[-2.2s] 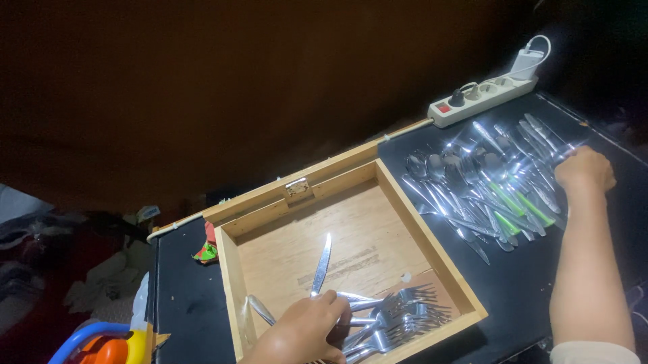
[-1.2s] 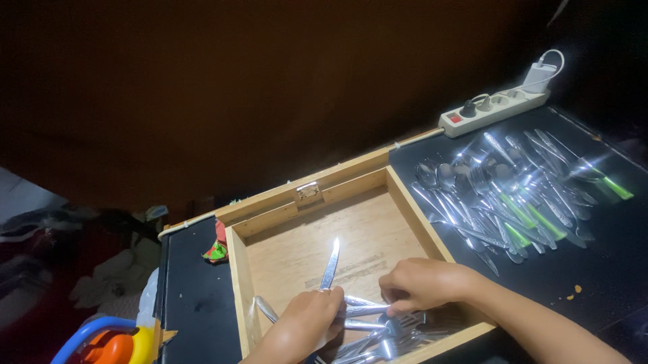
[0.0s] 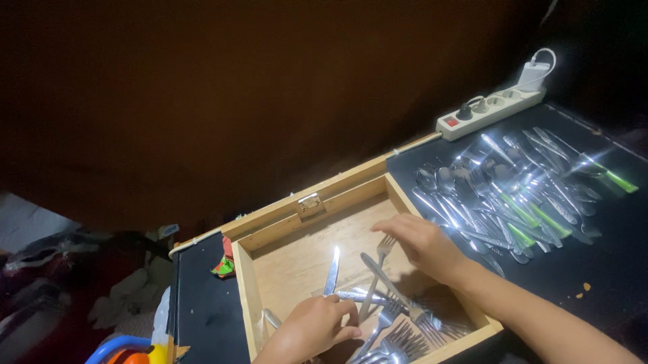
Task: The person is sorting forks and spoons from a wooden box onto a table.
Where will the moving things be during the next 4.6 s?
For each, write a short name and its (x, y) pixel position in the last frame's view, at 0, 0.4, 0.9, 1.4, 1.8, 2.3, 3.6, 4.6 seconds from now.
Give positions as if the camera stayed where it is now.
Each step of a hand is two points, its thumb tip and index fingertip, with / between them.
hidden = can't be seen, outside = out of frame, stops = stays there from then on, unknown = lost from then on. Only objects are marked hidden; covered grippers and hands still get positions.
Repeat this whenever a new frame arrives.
steel fork: (377, 273) (390, 238) (585, 169) hidden hidden hidden hidden hidden
steel fork: hidden (374, 329) (374, 329) (374, 329) (368, 322) (358, 316) (569, 133) hidden
steel fork: hidden (382, 303) (382, 303) (379, 302) (362, 300) (353, 293) (370, 264) (373, 228)
left hand: (360, 334)/(349, 326) (354, 331)/(346, 324) (346, 319)/(352, 283) (353, 312)/(346, 291) (342, 296)/(341, 288) (333, 295)/(331, 287) (325, 286)/(336, 280) (339, 229)/(347, 223)
right hand: (394, 234)/(375, 229) (423, 199)/(409, 193) (611, 173)/(596, 161) (549, 154)/(555, 145) (383, 322)/(380, 290) (377, 291)/(377, 287) (634, 159)/(624, 164) (396, 232)/(396, 235)

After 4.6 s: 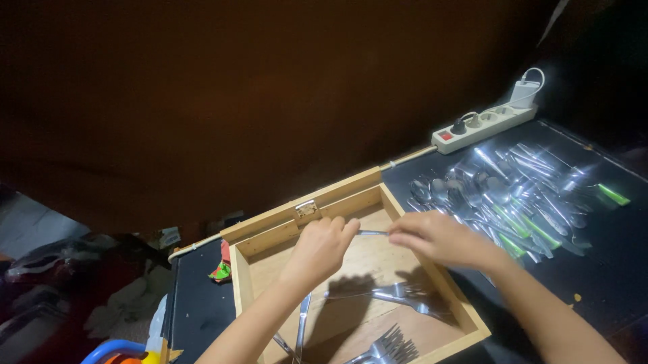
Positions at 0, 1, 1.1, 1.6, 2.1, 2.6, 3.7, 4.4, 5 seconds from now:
steel fork: (373, 233) (544, 184) (542, 186) hidden hidden hidden hidden hidden hidden
steel fork: (383, 291) (390, 291) (390, 289) (389, 278) (380, 271) (488, 155) hidden hidden hidden
steel fork: (401, 300) (403, 300) (403, 299) (391, 284) (384, 278) (393, 275) (379, 271) (388, 211) (560, 175)
left hand: (340, 234)/(348, 228) (375, 299)/(370, 289) (374, 301)/(370, 290) (369, 287)/(368, 280) (368, 279)/(371, 268) (363, 273)/(368, 270) (359, 238)/(358, 233) (352, 226)/(349, 207) (391, 312)/(375, 290)
right hand: (394, 237)/(394, 240) (555, 184)/(568, 190) (553, 182)/(564, 189) (396, 234)/(392, 232) (394, 267)/(392, 262) (529, 155)/(519, 148) (414, 220)/(406, 217) (442, 211)/(428, 214) (579, 174)/(576, 175)

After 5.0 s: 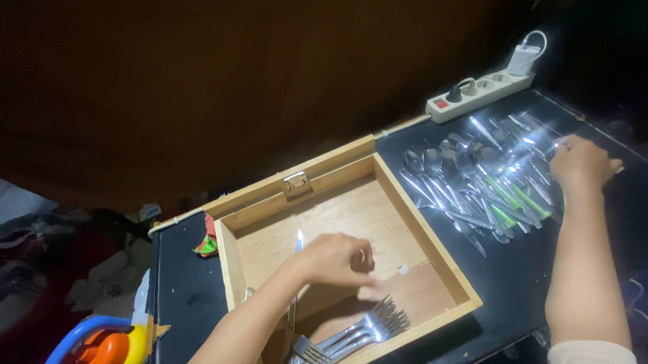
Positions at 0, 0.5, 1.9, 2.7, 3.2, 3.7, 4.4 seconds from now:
steel fork: hidden hidden (344, 314) (373, 264) (546, 146) (553, 154) hidden
steel fork: hidden hidden (333, 293) (330, 283) (332, 280) (336, 277) (349, 271)
steel fork: hidden hidden (331, 296) (328, 287) (330, 284) (334, 282) (350, 283)
left hand: (380, 286)/(364, 265) (385, 347)/(383, 294) (357, 283)/(351, 268) (354, 242)/(346, 241) (349, 245)/(349, 238) (345, 236)/(354, 225) (355, 225)/(360, 220)
right hand: (565, 149)/(562, 149) (539, 146)/(556, 138) (379, 278)/(386, 276) (406, 220)/(385, 216) (576, 152)/(575, 143) (582, 145)/(587, 152) (369, 229)/(355, 207)

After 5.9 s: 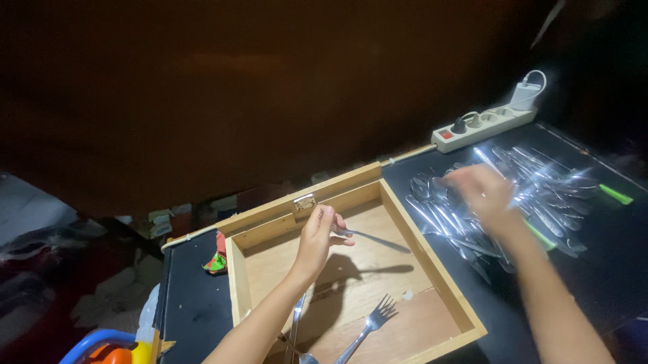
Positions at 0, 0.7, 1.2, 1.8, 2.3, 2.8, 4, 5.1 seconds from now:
steel table knife: (298, 308) (298, 308) (298, 308) (298, 308) (298, 308) (298, 308) (309, 312) (331, 329)
steel fork: (367, 237) (434, 189) (559, 181) hidden hidden hidden hidden hidden
steel fork: (362, 335) (362, 335) (374, 341) (360, 332) (366, 236) (415, 197) (535, 187) hidden
left hand: (326, 207)/(337, 218) (379, 282)/(377, 266) (381, 354)/(379, 320) (388, 306)/(385, 300) (333, 208)/(340, 202) (327, 206)/(323, 218) (310, 253)/(313, 243) (284, 353)/(291, 336)
right hand: (457, 179)/(452, 178) (435, 196)/(432, 197) (574, 189)/(571, 178) (540, 167)/(549, 158) (388, 234)/(373, 221) (430, 202)/(424, 201) (543, 179)/(549, 168) (343, 301)/(340, 293)

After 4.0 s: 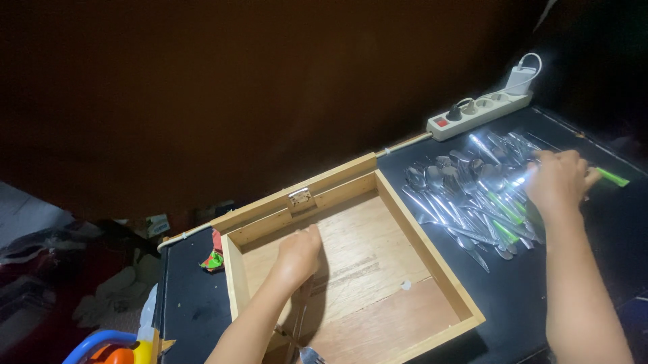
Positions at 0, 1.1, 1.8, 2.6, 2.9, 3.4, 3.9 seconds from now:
steel table knife: (302, 306) (322, 323) (414, 173) hidden hidden hidden hidden
steel fork: (299, 347) (298, 347) (311, 307) (300, 288) (307, 280) (379, 270) hidden
left hand: (305, 248)/(308, 237) (282, 348)/(289, 330) (294, 312)/(295, 310) (285, 296)/(286, 295) (293, 288)/(298, 285) (355, 270)/(365, 266) (188, 243)/(173, 227)
right hand: (534, 165)/(540, 155) (339, 295)/(336, 286) (486, 179)/(456, 170) (588, 173)/(582, 156) (602, 163)/(591, 142) (384, 280)/(379, 275) (526, 188)/(532, 164)

